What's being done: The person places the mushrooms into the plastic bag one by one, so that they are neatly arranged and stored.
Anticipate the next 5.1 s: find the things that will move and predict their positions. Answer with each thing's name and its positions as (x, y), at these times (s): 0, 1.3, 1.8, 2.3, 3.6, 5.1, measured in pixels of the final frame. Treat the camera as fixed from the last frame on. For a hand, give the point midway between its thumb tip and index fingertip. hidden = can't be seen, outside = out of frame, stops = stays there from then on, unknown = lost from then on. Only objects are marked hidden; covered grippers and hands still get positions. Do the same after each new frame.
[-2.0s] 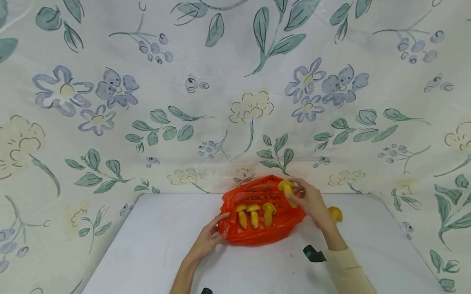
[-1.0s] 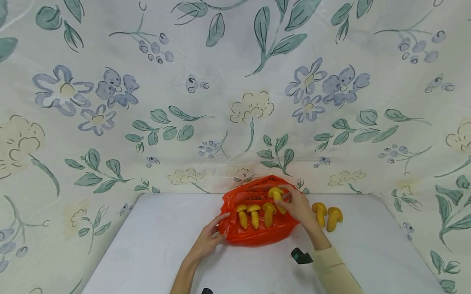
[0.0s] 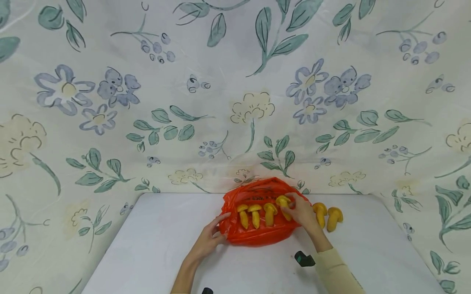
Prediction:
right hand: (272, 201) (274, 206) (274, 207) (276, 204) (293, 204) (326, 209)

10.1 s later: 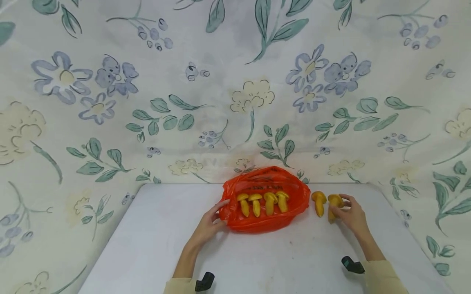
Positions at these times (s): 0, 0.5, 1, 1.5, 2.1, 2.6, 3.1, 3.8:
yellow mushroom: (334, 206) (326, 194) (317, 190) (303, 188) (289, 188) (276, 190) (265, 195) (253, 200)
right hand: (322, 199) (313, 188) (304, 183) (291, 181) (276, 182) (263, 184) (251, 189) (239, 194)

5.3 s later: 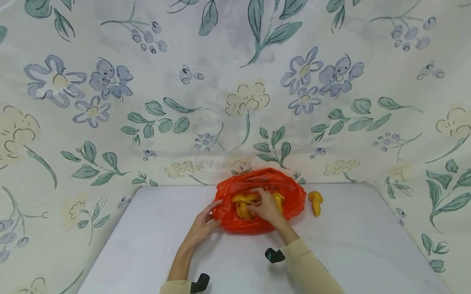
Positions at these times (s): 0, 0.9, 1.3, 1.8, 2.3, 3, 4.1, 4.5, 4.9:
right hand: (238, 198) (280, 177) (297, 179) (305, 188) (306, 194) (303, 197) (303, 199) (304, 199) (303, 195)

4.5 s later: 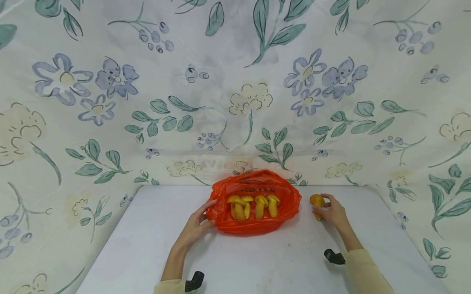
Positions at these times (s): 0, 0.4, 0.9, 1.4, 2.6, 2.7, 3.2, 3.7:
yellow mushroom: (317, 206) (318, 201) (312, 194) (303, 188) (277, 193) (275, 195) (263, 201) (258, 204)
right hand: (305, 200) (304, 196) (299, 188) (290, 183) (264, 188) (262, 189) (250, 196) (245, 198)

